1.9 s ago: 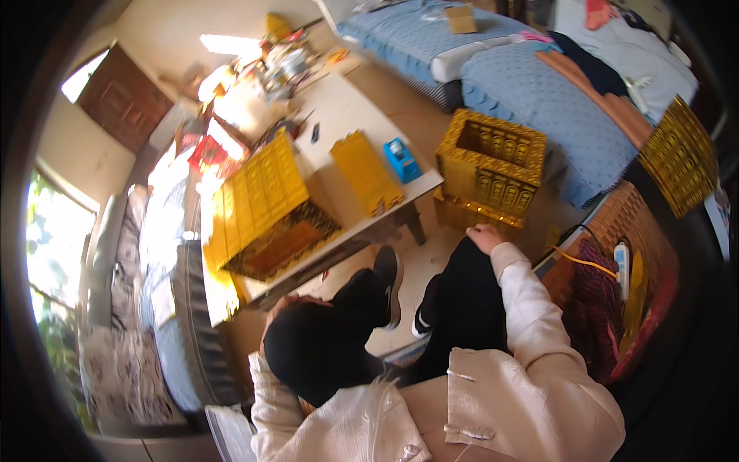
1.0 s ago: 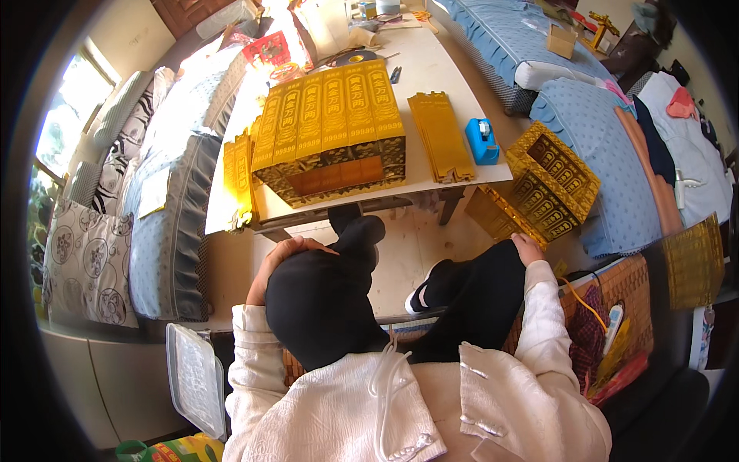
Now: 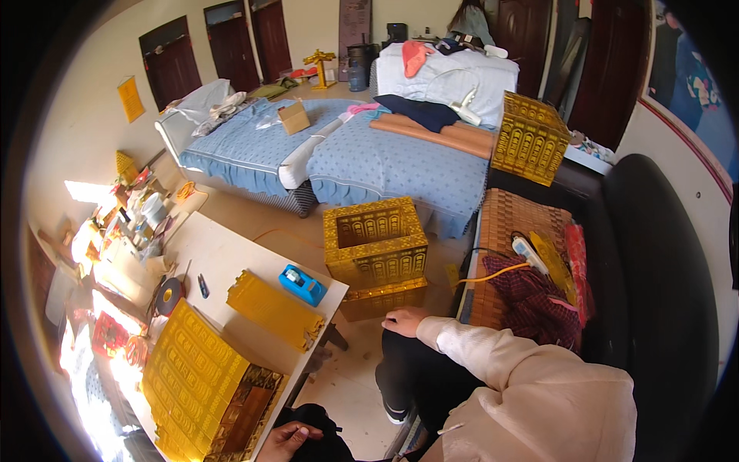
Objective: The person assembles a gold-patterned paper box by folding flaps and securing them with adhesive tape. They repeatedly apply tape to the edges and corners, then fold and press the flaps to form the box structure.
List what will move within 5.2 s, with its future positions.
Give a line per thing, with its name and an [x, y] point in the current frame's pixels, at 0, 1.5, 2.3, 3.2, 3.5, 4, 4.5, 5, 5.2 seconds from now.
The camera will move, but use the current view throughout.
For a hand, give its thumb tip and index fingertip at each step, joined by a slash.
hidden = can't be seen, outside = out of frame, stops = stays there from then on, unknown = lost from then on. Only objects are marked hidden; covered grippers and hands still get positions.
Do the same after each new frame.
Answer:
left hand: [305, 429]/[315, 432] [273, 419]/[258, 401] [276, 417]/[256, 404] [264, 407]/[255, 399] [261, 406]/[254, 400] [263, 403]/[258, 399] [272, 419]/[266, 407] [343, 381]/[345, 368] [341, 328]/[346, 326]
right hand: [383, 323]/[388, 321] [295, 375]/[275, 348] [293, 378]/[275, 351] [263, 371]/[237, 348] [262, 371]/[237, 347] [264, 365]/[240, 344] [293, 331]/[281, 309] [303, 282]/[310, 275] [305, 274]/[314, 274]

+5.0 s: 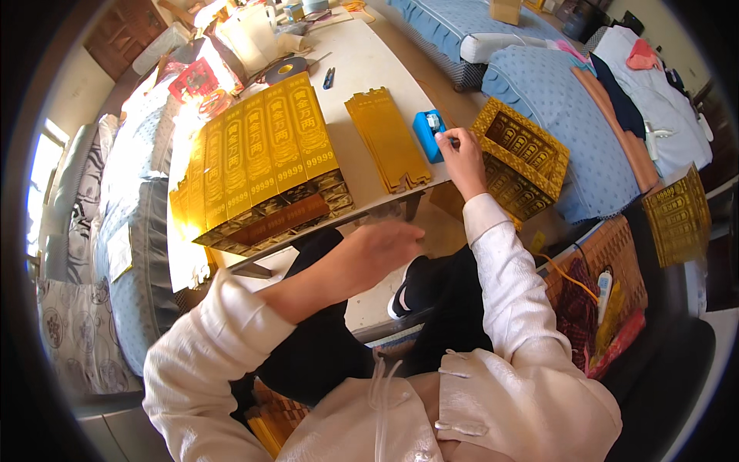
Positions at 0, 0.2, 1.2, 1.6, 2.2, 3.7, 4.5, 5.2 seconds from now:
strip of clear tape: hidden hidden [443, 148] [467, 186] [465, 191] [360, 225] [319, 249] [325, 250]
left hand: [412, 248]/[420, 237] [444, 201]/[447, 204] [435, 153]/[448, 153] [429, 149]/[448, 149] [445, 147]/[447, 148] [336, 203]/[328, 199] [304, 248]/[302, 247] [305, 253]/[303, 252]
right hand: [439, 136]/[448, 137] [445, 132]/[450, 139] [447, 143]/[447, 145] [489, 219]/[483, 221] [484, 226]/[480, 227] [374, 243]/[375, 240] [343, 247]/[318, 203] [351, 244]/[323, 205]

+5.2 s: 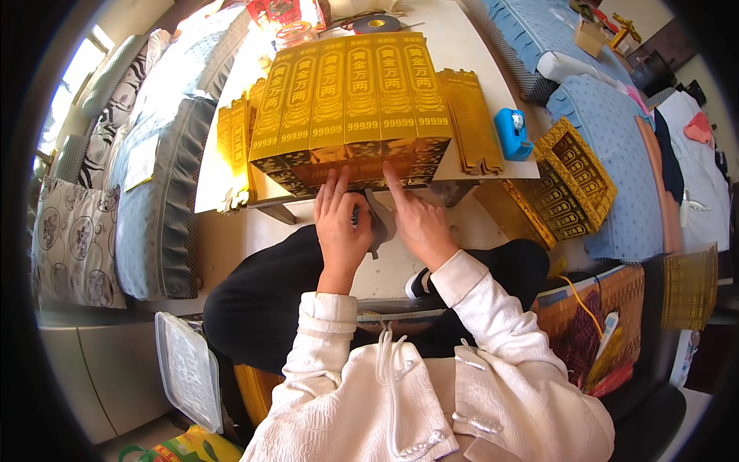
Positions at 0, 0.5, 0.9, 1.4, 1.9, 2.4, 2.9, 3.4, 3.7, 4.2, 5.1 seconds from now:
strip of clear tape: [381, 209] [410, 230] [424, 187] [428, 193] [422, 176] [420, 172] [421, 167] [420, 165] [421, 162] [421, 160] hidden
left hand: [360, 207]/[359, 205] [403, 212]/[394, 206] [432, 165]/[424, 160] [433, 179]/[437, 172] [429, 153]/[430, 152] [426, 148]/[425, 144] [427, 145]/[427, 144] [428, 144]/[424, 140] [424, 138]/[425, 131] [420, 131]/[425, 123] [524, 153]/[529, 156]
right hand: [406, 212]/[393, 164] [412, 237]/[423, 219] [418, 208]/[435, 191] [419, 207]/[434, 188] [414, 193]/[427, 172] [413, 189]/[422, 173] [414, 187]/[421, 174] [413, 187]/[421, 176] [412, 188]/[422, 176] [413, 189]/[423, 174] [530, 138]/[532, 144]

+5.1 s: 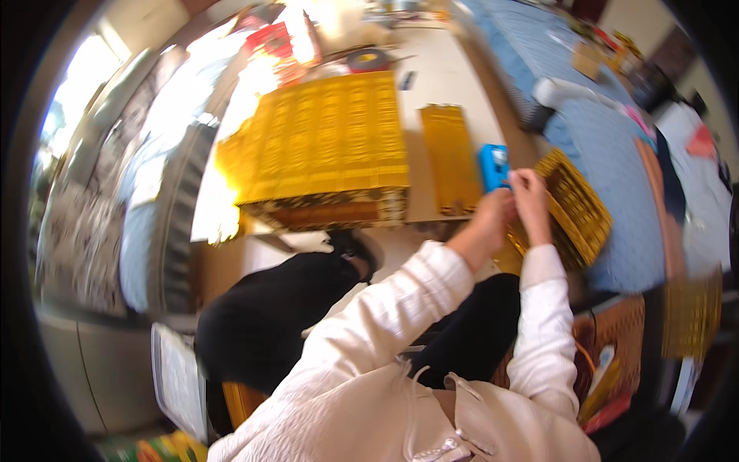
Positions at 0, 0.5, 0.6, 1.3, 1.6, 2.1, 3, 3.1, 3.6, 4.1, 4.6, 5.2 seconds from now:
gold-patterned paper box: [326, 150] [326, 150] [326, 150] [326, 150] [326, 150] [326, 150] [346, 156] [349, 156] [351, 152] [352, 152] [365, 148] [368, 148]
strip of clear tape: hidden hidden hidden [510, 232] [507, 233] [486, 246] [274, 227] [275, 226] [280, 221] [283, 219] stops
left hand: [505, 188]/[510, 191] [493, 179]/[508, 187] [491, 178]/[505, 188] [492, 176]/[503, 187] [497, 184]/[499, 187] [494, 192]/[493, 187] [239, 208]/[237, 204] [241, 208]/[240, 203] [247, 206]/[244, 203] [248, 202]/[245, 200] stops
right hand: [510, 172]/[514, 177] [499, 168]/[498, 176] [503, 169]/[500, 176] [532, 270]/[526, 271] [515, 273]/[512, 274] [477, 287]/[481, 288] [295, 256]/[300, 257] [295, 253]/[300, 254] [298, 245]/[300, 244] [301, 240]/[302, 239] [298, 242]/[305, 238] [301, 239]/[309, 237]

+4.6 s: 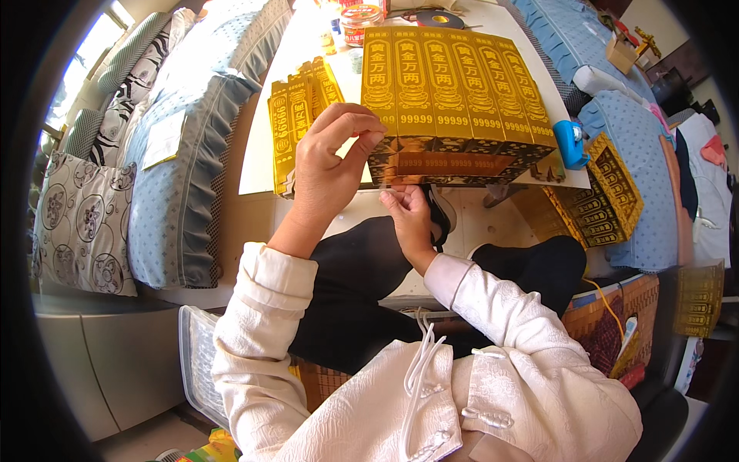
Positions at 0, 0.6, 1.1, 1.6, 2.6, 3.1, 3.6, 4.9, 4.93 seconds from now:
gold-patterned paper box: [450, 104] [452, 105] [451, 106] [449, 108] [440, 114] [432, 113] [424, 111] [433, 117] [435, 116]
strip of clear tape: [388, 162] [388, 160] [388, 160] [388, 164] [378, 171] [373, 170] [371, 168] hidden hidden
left hand: [376, 133]/[378, 128] [376, 135]/[379, 126] [377, 136]/[379, 127] [377, 137]/[378, 129] [370, 147]/[370, 141] [368, 145]/[371, 136] [358, 138]/[363, 102] [315, 97]/[350, 101] [316, 99]/[349, 104]
right hand: [385, 192]/[389, 190] [385, 190]/[391, 188] [385, 188]/[392, 187] [398, 194]/[392, 194] [389, 202]/[378, 198] [385, 201]/[376, 199] [386, 201]/[375, 200] [524, 162]/[524, 150] [526, 157]/[524, 147]

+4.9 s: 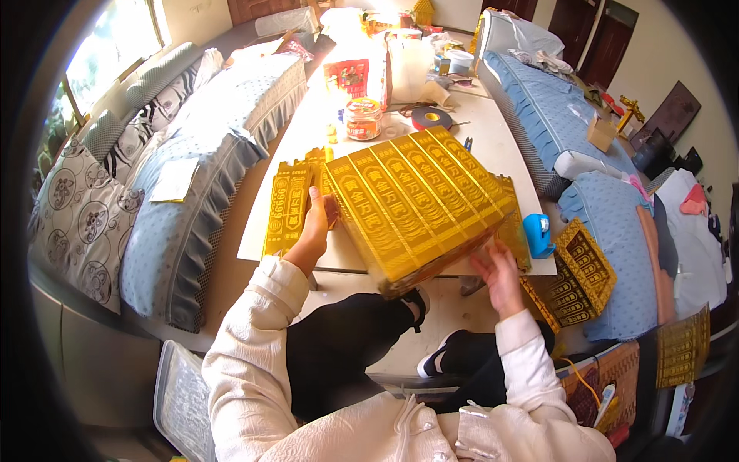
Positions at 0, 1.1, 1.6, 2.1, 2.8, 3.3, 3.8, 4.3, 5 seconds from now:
gold-patterned paper box: [418, 209] [436, 190] [421, 190] [421, 199] [422, 200] [424, 200] [427, 203] stops
left hand: [314, 186]/[342, 194] [382, 249]/[391, 243] [325, 213]/[341, 205] [348, 255]/[340, 243] [350, 253]/[346, 246] [350, 252]/[345, 246] [349, 260]/[347, 250] [355, 259]/[354, 252] [356, 259]/[355, 254]
right hand: [493, 250]/[494, 240] [529, 244]/[527, 230] [482, 249]/[474, 234] [475, 262]/[479, 242] [472, 259]/[474, 258] [472, 260]/[475, 251] [487, 277]/[491, 268] [387, 261]/[391, 247] [386, 260]/[386, 252]

